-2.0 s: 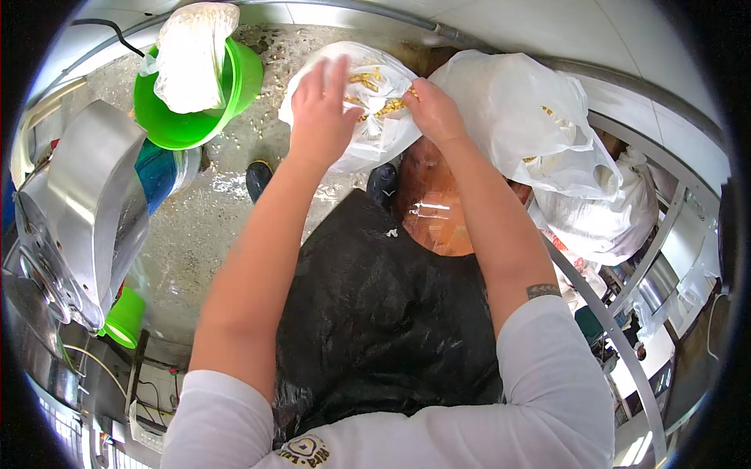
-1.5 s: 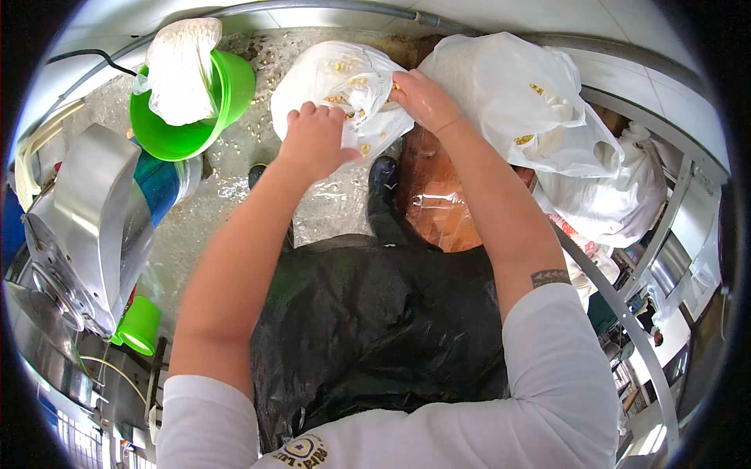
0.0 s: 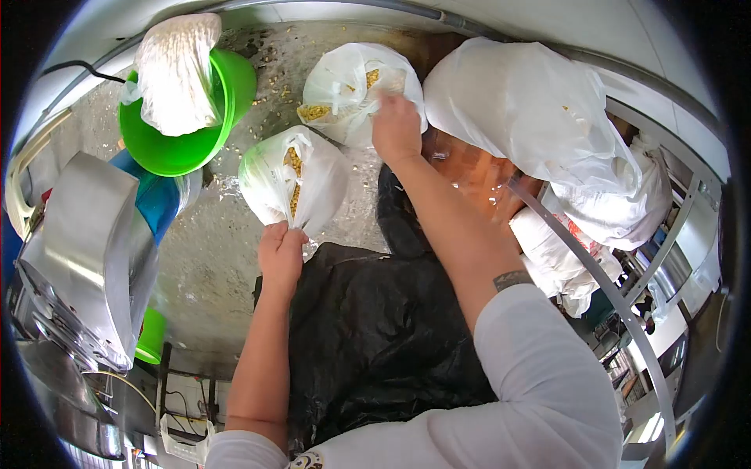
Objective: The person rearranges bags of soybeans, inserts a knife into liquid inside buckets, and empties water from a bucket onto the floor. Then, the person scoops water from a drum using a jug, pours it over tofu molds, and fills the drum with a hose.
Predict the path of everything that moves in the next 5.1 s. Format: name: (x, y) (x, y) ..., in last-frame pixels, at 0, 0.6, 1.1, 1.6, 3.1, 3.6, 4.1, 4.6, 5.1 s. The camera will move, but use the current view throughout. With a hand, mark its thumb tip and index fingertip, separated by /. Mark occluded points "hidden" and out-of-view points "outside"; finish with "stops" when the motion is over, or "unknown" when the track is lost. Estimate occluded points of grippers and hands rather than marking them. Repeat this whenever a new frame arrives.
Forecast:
white plastic bag of soybeans: (293, 178) (280, 191) (250, 223) (285, 237) (569, 235) (582, 104) (583, 94) (602, 95) (633, 148)
white plastic bag of soybeans: (358, 91) (365, 97) (393, 165) (569, 344) (625, 145) stops
left hand: (299, 235)/(297, 242) (268, 251)/(270, 267) (241, 306)/(248, 325) (295, 381)/(292, 389) unknown
right hand: (385, 116)/(399, 96) (348, 120)/(348, 115) (417, 200)/(418, 189) (637, 374)/(642, 366) (644, 343)/(642, 311) (635, 220)/(627, 201) (705, 215)/(706, 218) (689, 226)/(699, 222) (696, 232)/(711, 237)

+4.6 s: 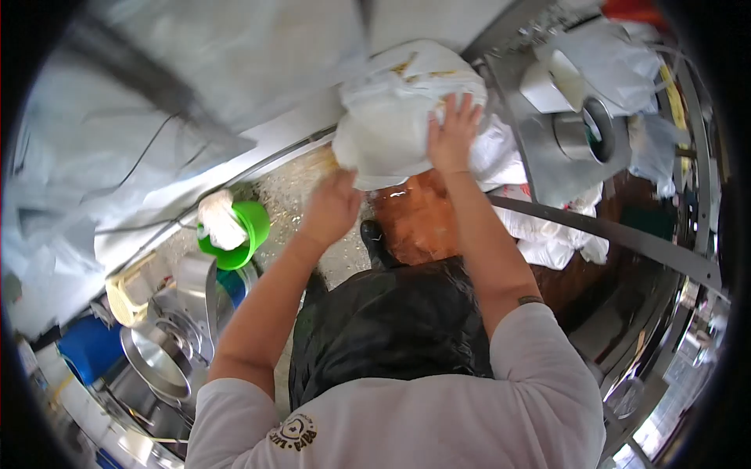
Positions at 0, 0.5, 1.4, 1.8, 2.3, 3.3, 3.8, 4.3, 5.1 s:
white plastic bag of soybeans: (417, 91) (446, 102) (468, 111) (442, 102) (417, 97) stops
knotted clear bag of pale soybeans: (221, 219) (221, 219) (230, 212) (257, 231) (447, 155) (430, 86) stops
left hand: (361, 196)/(355, 174) (250, 243)/(237, 242) (219, 216)/(221, 222) (232, 243)/(229, 244) (459, 119)/(420, 107) (264, 396)/(264, 391) (340, 444)/(345, 443) (282, 456)/(290, 452) (258, 448)/(266, 451)
right hand: (429, 116)/(453, 94) (379, 130)/(413, 105) (372, 129)/(404, 110) (381, 137)/(412, 107) (546, 197)/(567, 135) (436, 302)/(433, 273) (362, 375)/(361, 354) (349, 359)/(356, 345) (305, 410)/(317, 398)

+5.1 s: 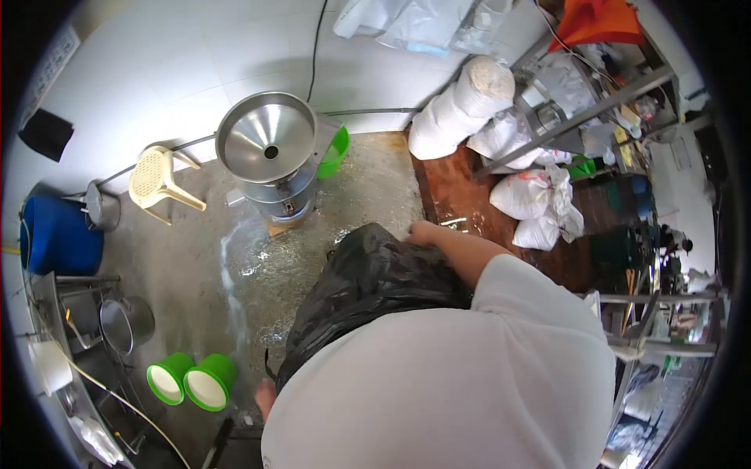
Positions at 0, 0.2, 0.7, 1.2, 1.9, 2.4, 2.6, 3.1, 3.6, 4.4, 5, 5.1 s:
left hand: (262, 380)/(272, 387) (217, 366)/(230, 372) (329, 259)/(319, 266) (364, 185)/(355, 194) (465, 101)/(455, 104) (447, 101)/(445, 107) (452, 92)/(452, 96) (456, 98)/(444, 103) (414, 155)/(403, 161) (378, 367)/(379, 369) (322, 412)/(322, 415) (311, 424)/(317, 426)
right hand: (403, 243)/(413, 237) (451, 268)/(459, 264) (479, 281)/(482, 283) (489, 208)/(487, 212) (494, 128)/(487, 135) (488, 118)/(477, 119) (486, 121)/(475, 121) (516, 107)/(509, 107) (508, 132)/(510, 138) (445, 189)/(438, 184) (258, 296)/(253, 288) (237, 313)/(232, 305)

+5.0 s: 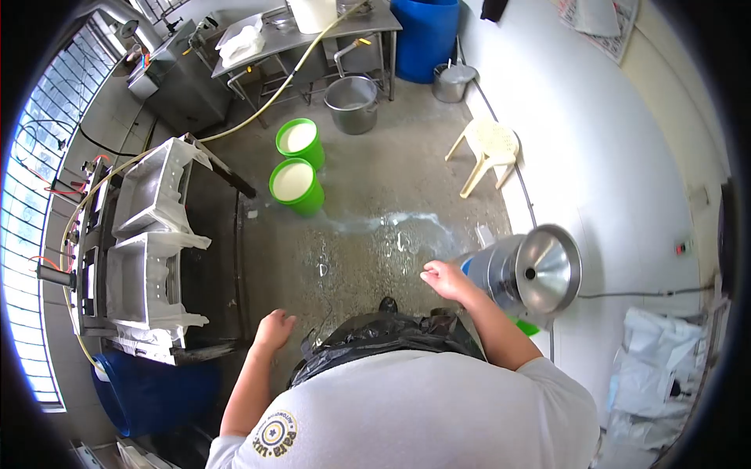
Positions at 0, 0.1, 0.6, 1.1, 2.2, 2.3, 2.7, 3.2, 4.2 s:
long-handled metal strainer: (458, 74) (458, 74) (458, 74) (458, 74) (458, 74) (458, 74) (458, 74) (459, 78) (454, 42)
left hand: (293, 318)/(285, 315) (279, 304)/(274, 307) (265, 220)/(260, 223) (337, 82)/(334, 88) (411, 21)/(407, 25) (415, 18)/(411, 21) (412, 21)/(408, 24) (424, 40)/(422, 43) (415, 24)/(416, 36)
right hand: (424, 276)/(428, 270) (410, 254)/(413, 248) (391, 178)/(398, 177) (459, 173)/(463, 180) (471, 64)/(475, 70) (481, 65)/(486, 71) (469, 57)/(473, 62) (470, 79)/(473, 84) (469, 43)/(470, 43)

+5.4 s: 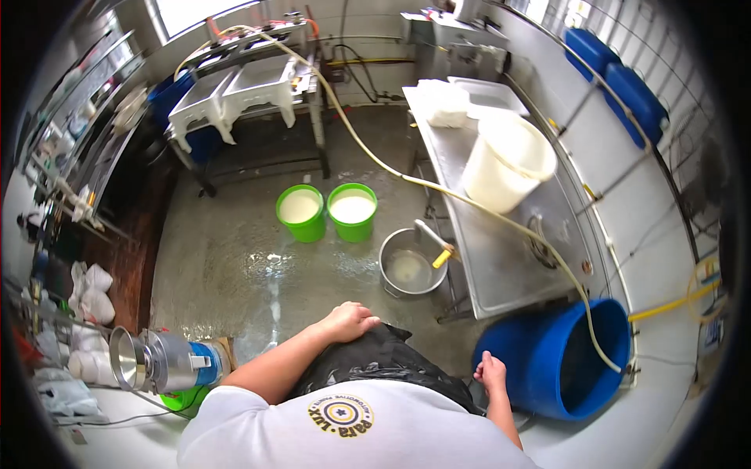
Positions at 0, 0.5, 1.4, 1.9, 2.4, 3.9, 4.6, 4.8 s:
knife with an orange handle: hidden hidden (297, 79) (297, 79) (299, 76) (272, 182) (283, 180) (288, 183)
left hand: (375, 319)/(369, 316) (284, 278)/(283, 280) (283, 166)/(278, 173) (313, 103)/(308, 98) (297, 84)/(293, 85) (266, 184)/(261, 188) (279, 183)/(276, 186) (285, 186)/(281, 188)
right hand: (484, 354)/(480, 368) (389, 278)/(396, 275) (421, 146)/(439, 138) (425, 144)/(436, 132) (425, 144)/(435, 130) (427, 148)/(437, 136) unknown

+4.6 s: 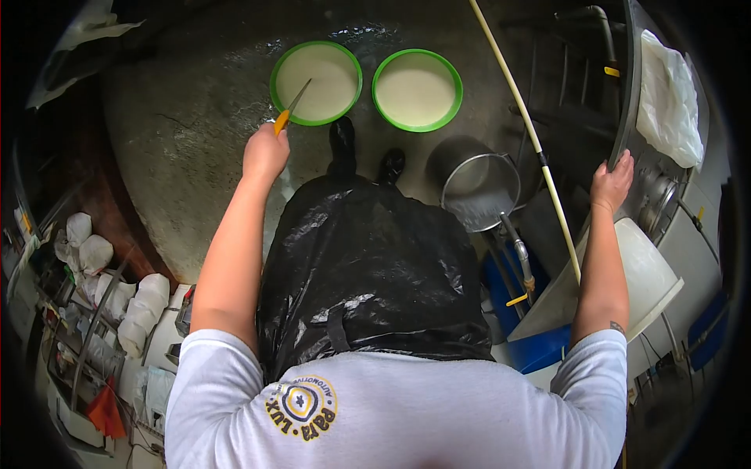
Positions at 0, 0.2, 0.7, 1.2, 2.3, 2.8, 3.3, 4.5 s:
knife with an orange handle: (289, 110) (300, 109) (362, 109) (420, 100) hidden hidden hidden hidden
left hand: (283, 132)/(274, 132) (296, 130)/(288, 128) (347, 137)/(334, 135) (414, 121)/(402, 118) unknown

